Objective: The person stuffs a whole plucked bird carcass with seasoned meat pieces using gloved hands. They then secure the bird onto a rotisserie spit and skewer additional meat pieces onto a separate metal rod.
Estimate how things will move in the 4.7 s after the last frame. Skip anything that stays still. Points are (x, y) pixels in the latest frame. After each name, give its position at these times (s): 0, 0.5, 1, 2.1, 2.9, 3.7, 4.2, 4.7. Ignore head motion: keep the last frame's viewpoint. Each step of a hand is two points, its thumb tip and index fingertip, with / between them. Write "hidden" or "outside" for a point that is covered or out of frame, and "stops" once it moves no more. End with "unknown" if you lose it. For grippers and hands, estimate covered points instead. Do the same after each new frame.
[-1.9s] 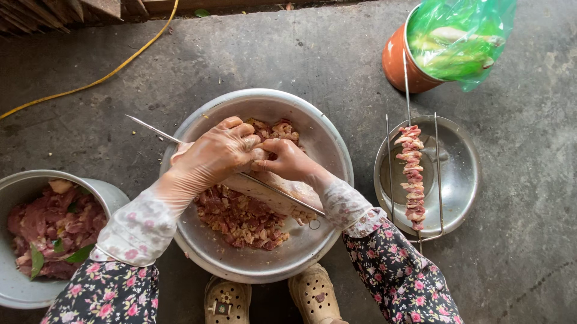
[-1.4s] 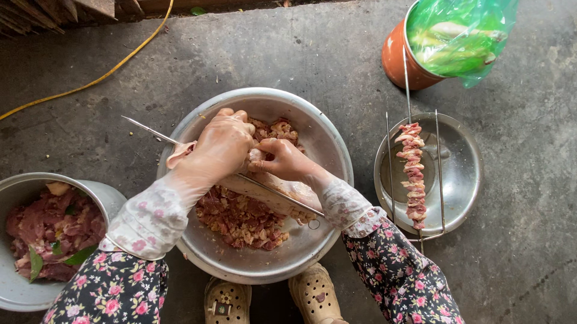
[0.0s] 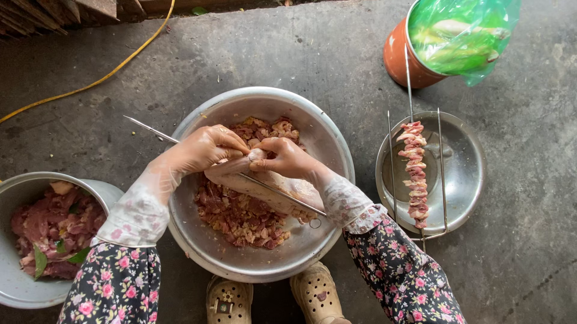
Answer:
whole plucked duck on a rotisserie spit: (270, 188) (269, 188) (269, 187) (270, 183) (256, 175) stops
left hand: (240, 157)/(246, 150) (241, 160)/(245, 152) (242, 162)/(248, 155) (197, 145)/(193, 142) (219, 192)/(229, 192) (221, 182)/(222, 185) (220, 181)/(215, 185) (217, 178)/(211, 180)
right hand: (252, 168)/(253, 153) (252, 169)/(252, 155) (252, 168)/(252, 158) (316, 216)/(319, 182) (338, 194)/(336, 206) (333, 201)/(332, 210) (334, 207)/(331, 209) (332, 209)/(328, 211)

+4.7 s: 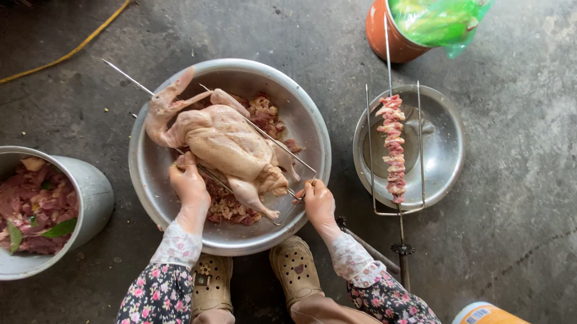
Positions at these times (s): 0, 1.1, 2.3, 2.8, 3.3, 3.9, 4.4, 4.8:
left hand: (188, 151)/(185, 154) (189, 159)/(186, 159) (183, 160)/(204, 153) (186, 159)/(196, 154) (189, 156)/(189, 159) (182, 153)/(188, 153) (185, 146)/(188, 146) (187, 151)/(189, 150)

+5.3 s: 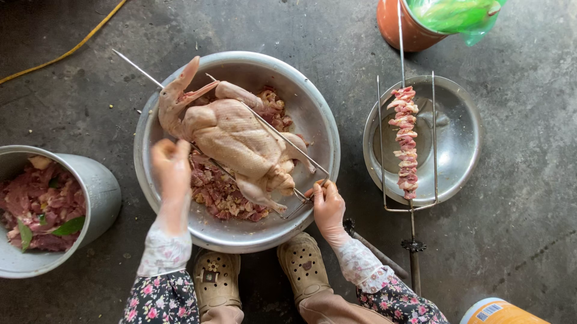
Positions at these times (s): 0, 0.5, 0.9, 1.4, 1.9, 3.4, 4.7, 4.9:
whole plucked duck on a rotisserie spit: (231, 140) (243, 143) (242, 146) (242, 136) (243, 137) (227, 137) (426, 107) (491, 136)
left hand: (185, 139)/(176, 140) (239, 90)/(232, 89) (236, 96)/(226, 85) (187, 166)/(189, 161) (197, 158)/(222, 158) (159, 157)/(171, 155) (266, 123)/(268, 125) (400, 146)/(395, 148)
right hand: (315, 184)/(316, 185) (318, 186)/(319, 187) (317, 185)/(318, 185) (319, 175)/(322, 185) (317, 173)/(323, 181) (295, 195)/(304, 194) (452, 205)/(458, 208) (481, 221)/(475, 230)

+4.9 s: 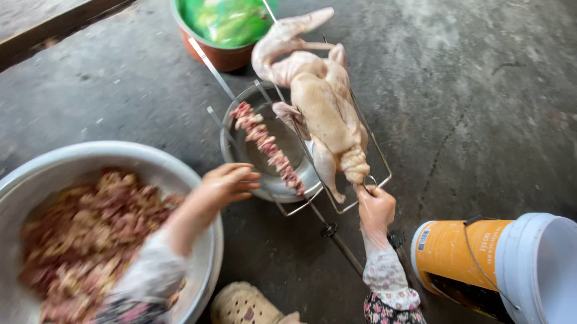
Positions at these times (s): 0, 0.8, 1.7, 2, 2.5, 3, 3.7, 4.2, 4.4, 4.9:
whole plucked duck on a rotisserie spit: (325, 108) (371, 154) (266, 133) (263, 131) (253, 130) stops
three-pronged spit with skewered meat: (267, 147) (255, 150) outside outside outside (57, 255) (140, 229) (130, 230) (130, 242) (143, 233)
left hand: (244, 169)/(251, 168) (272, 153)/(276, 157) outside outside outside (80, 236)/(102, 228) (150, 213)/(160, 208) (105, 225)/(110, 228) (15, 256)/(29, 249) (78, 238)/(94, 228)
right hand: (355, 182)/(359, 190) (405, 223)/(406, 226) (331, 163)/(337, 160) (330, 159)/(335, 156) (119, 303)/(124, 258) (175, 242)/(185, 247) (208, 233)/(210, 225) (202, 232)/(206, 225) (207, 241)/(208, 222) (209, 235)/(207, 226)

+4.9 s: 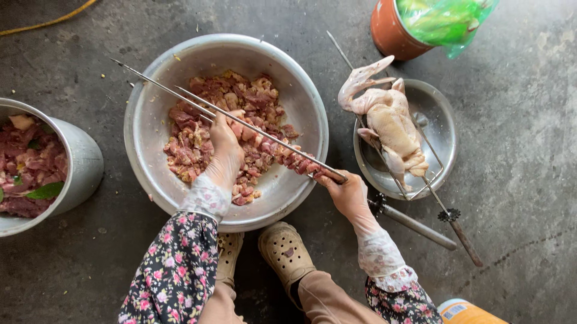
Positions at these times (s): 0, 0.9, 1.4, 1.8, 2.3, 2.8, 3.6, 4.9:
three-pronged spit with skewered meat: (269, 144) (269, 145) (304, 145) (305, 145) (308, 144) (303, 149) (301, 163) (307, 156)
pink seasoned meat piece: hidden hidden hidden hidden hidden hidden (150, 102) (212, 98)
left hand: (223, 113)/(236, 115) (276, 137)/(282, 143) (233, 146)/(235, 146) (233, 163)/(238, 160) (257, 175)/(270, 168) (182, 153)/(182, 151) (141, 91)/(150, 91) (183, 127)/(190, 118)
right hand: (321, 180)/(322, 173) (320, 184)/(323, 168) (343, 183)/(349, 174) (343, 181)/(346, 176) (344, 185)/(347, 180) (344, 186)/(347, 182) (344, 192)/(348, 189) (349, 189)/(352, 184)

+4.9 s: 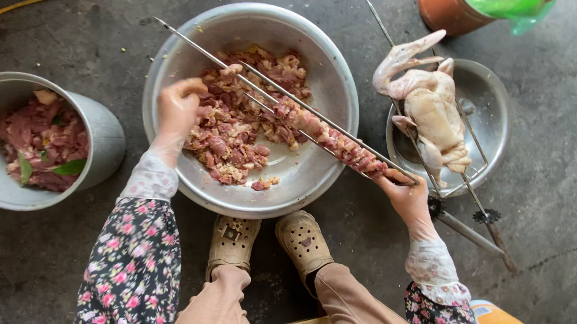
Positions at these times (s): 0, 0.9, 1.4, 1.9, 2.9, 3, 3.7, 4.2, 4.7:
three-pronged spit with skewered meat: (332, 138) (328, 146) (331, 148) (327, 149) (315, 140) (317, 142) (316, 132) (319, 142) (318, 143)
pink seasoned meat piece: (232, 69) (227, 81) (232, 83) (223, 89) hidden hidden hidden hidden hidden
small fatty meat piece: hidden (176, 73) (152, 52) (142, 40) (258, 104) (262, 107) hidden hidden hidden
pale strip of seasoned meat: hidden hidden hidden hidden hidden hidden hidden (146, 43) (129, 37)
left hand: (202, 101)/(209, 91) (174, 83)/(176, 63) (145, 49)/(153, 50) (141, 36)/(140, 31) (256, 122)/(257, 99) (251, 136)/(254, 119) (231, 137)/(235, 133) (127, 29)/(128, 27) (114, 19)/(118, 18)
right hand: (376, 175)/(380, 170) (374, 183)/(379, 175) (376, 182)/(381, 173) (372, 181)/(378, 176) (365, 178)/(366, 173) stops

